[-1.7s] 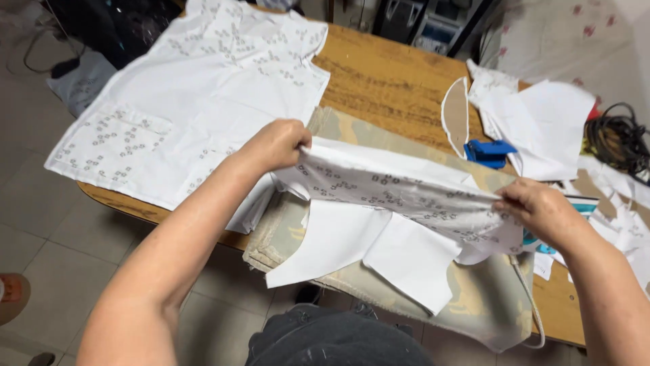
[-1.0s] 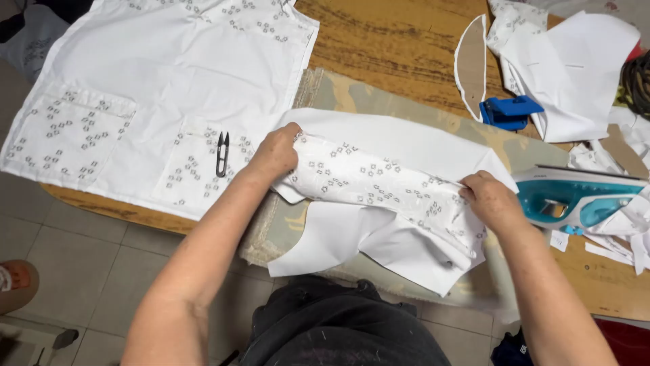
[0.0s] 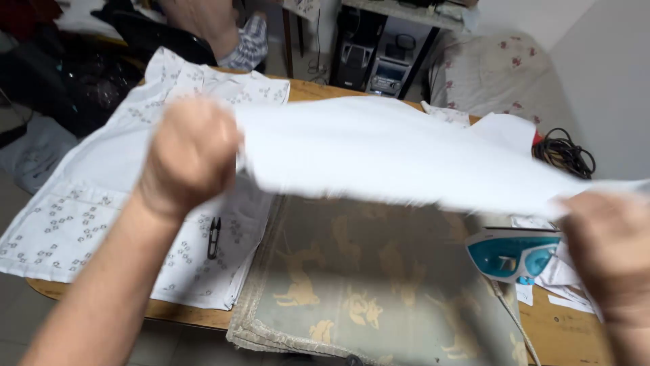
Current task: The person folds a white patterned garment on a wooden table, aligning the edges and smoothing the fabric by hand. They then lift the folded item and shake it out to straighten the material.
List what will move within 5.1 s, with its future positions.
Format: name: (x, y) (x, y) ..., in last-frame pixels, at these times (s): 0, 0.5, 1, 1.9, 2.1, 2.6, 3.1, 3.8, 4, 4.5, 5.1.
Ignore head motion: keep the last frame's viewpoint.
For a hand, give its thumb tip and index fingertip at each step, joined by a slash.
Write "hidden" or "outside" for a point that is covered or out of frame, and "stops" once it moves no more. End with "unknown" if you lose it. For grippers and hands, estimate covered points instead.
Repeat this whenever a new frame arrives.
white garment with flower-patterned yoke: (391, 153) (354, 263) (350, 267) (340, 238) (338, 242) (351, 263) (347, 274) (341, 278) (339, 281) (339, 284) (334, 293)
left hand: (209, 124)/(226, 144) (234, 329)/(249, 340) outside/(235, 362) (256, 182)/(234, 173) (249, 181)/(244, 182) (243, 174)/(234, 163) (202, 252)/(199, 248) (272, 242)/(274, 217) (269, 244)/(270, 232) (262, 237)/(265, 241) (253, 266)/(248, 256)
right hand: (568, 226)/(565, 202) (433, 350)/(425, 341) outside (443, 198)/(450, 199) (441, 224)/(446, 223) (462, 291)/(466, 288) (478, 306)/(481, 298) (413, 268)/(410, 234) (420, 263)/(420, 253) (435, 271)/(436, 269) (432, 291)/(435, 277)

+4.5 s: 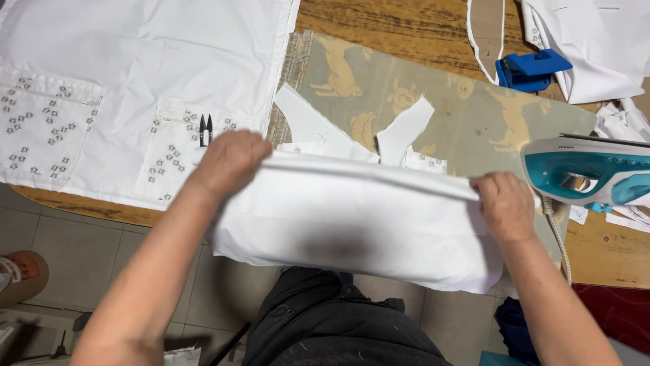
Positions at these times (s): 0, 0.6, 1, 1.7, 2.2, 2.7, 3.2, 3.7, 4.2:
white garment with flower-patterned yoke: (357, 203) (351, 215) (358, 213) (358, 224) (359, 234) (359, 243) (355, 237) (357, 242) (359, 245)
left hand: (260, 148)/(265, 153) (252, 186)/(245, 172) (266, 185)/(261, 185) (269, 218)/(261, 199) (272, 230)/(266, 234) (256, 245)/(273, 240) (295, 250)/(283, 248) (279, 248)/(311, 244) (306, 261)/(319, 251)
right hand: (478, 188)/(480, 186) (471, 214)/(478, 197) (466, 211)/(470, 207) (462, 239)/(466, 208) (469, 255)/(469, 259) (456, 272)/(472, 271) (359, 253)/(357, 240) (493, 297)/(492, 311) (433, 314)/(436, 295)

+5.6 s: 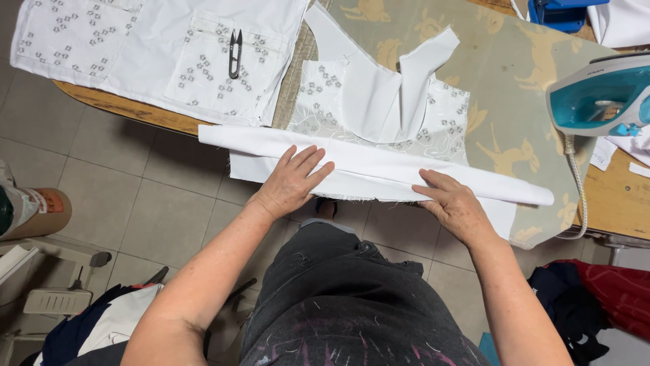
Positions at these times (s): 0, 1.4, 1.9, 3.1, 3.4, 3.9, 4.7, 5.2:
white garment with flower-patterned yoke: (376, 153) (387, 100) (378, 90) (391, 100) (391, 98) (390, 99) (396, 91) (398, 88)
left hand: (314, 184)/(332, 165) (307, 76)/(311, 75) (344, 84)/(342, 71) (382, 82)/(378, 77) (385, 78)/(384, 74) (384, 79)/(377, 74) (404, 68)/(394, 64) (386, 75)/(392, 60)
right hand: (420, 201)/(413, 190) (474, 111)/(468, 110) (400, 92)/(406, 68) (401, 81)/(408, 76) (398, 83)/(402, 77) (399, 80)/(407, 81) (403, 79)/(408, 69) (404, 70)/(411, 63)

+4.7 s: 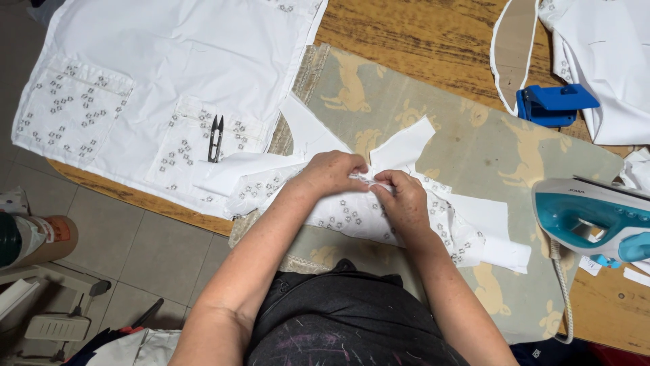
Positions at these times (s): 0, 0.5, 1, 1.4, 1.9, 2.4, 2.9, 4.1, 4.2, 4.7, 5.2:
left hand: (370, 184)/(363, 174) (352, 189)/(359, 173) (356, 189)/(360, 174) (361, 180)/(355, 175) (359, 181)/(350, 178) (361, 180)/(357, 168) (363, 200)/(359, 194) (350, 185)/(326, 191) (334, 184)/(331, 193) (350, 198)/(352, 193) (369, 188)/(369, 184)
right hand: (373, 187)/(377, 178) (372, 183)/(379, 177) (372, 185)/(379, 183) (375, 184)/(383, 186) (375, 182)/(386, 184) (376, 182)/(383, 172) (363, 207)/(363, 201) (353, 221)/(356, 220) (353, 221)/(355, 220) (352, 225)/(354, 222) (360, 234)/(354, 232)

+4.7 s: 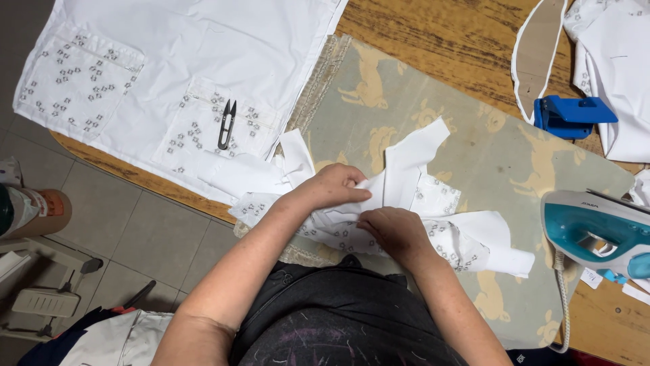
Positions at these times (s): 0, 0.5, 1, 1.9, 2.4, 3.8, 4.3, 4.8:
white garment with flower-patterned yoke: (378, 208) (376, 205) (364, 211) (363, 207) (363, 207) (362, 208) (363, 208) (370, 209)
left hand: (364, 195)/(365, 190) (385, 187)/(384, 183) (369, 193)/(382, 191) (354, 181)/(358, 190) (360, 194)/(349, 191) (359, 189)/(343, 185) (360, 188)/(361, 181) (361, 192)/(368, 187)
right hand: (362, 223)/(363, 220) (369, 232)/(362, 229) (373, 201)/(382, 201) (373, 197)/(382, 196) (375, 197)/(381, 196) (376, 192)/(380, 181) (377, 191)/(381, 181) (374, 197)/(376, 188)

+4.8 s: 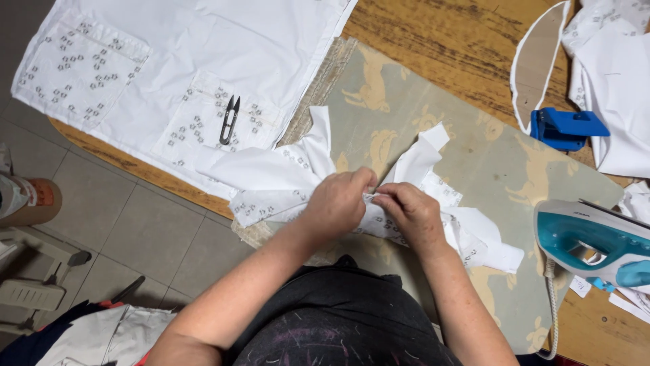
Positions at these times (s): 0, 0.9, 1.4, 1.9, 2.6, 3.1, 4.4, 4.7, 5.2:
white garment with flower-patterned yoke: (371, 208) (371, 212) (368, 216) (371, 210) (373, 206) (375, 205) (424, 342) outside outside
left hand: (362, 192)/(369, 187) (372, 213)/(361, 220) (368, 210)/(364, 218) (366, 210)/(356, 215) (368, 192)/(356, 196) (369, 195)/(356, 199) (437, 323)/(432, 318) outside outside
right hand: (375, 197)/(378, 188) (378, 222)/(378, 214) (379, 207)/(370, 197) (393, 166)/(407, 153) (453, 195)/(462, 192) (392, 227)/(403, 183) outside outside outside

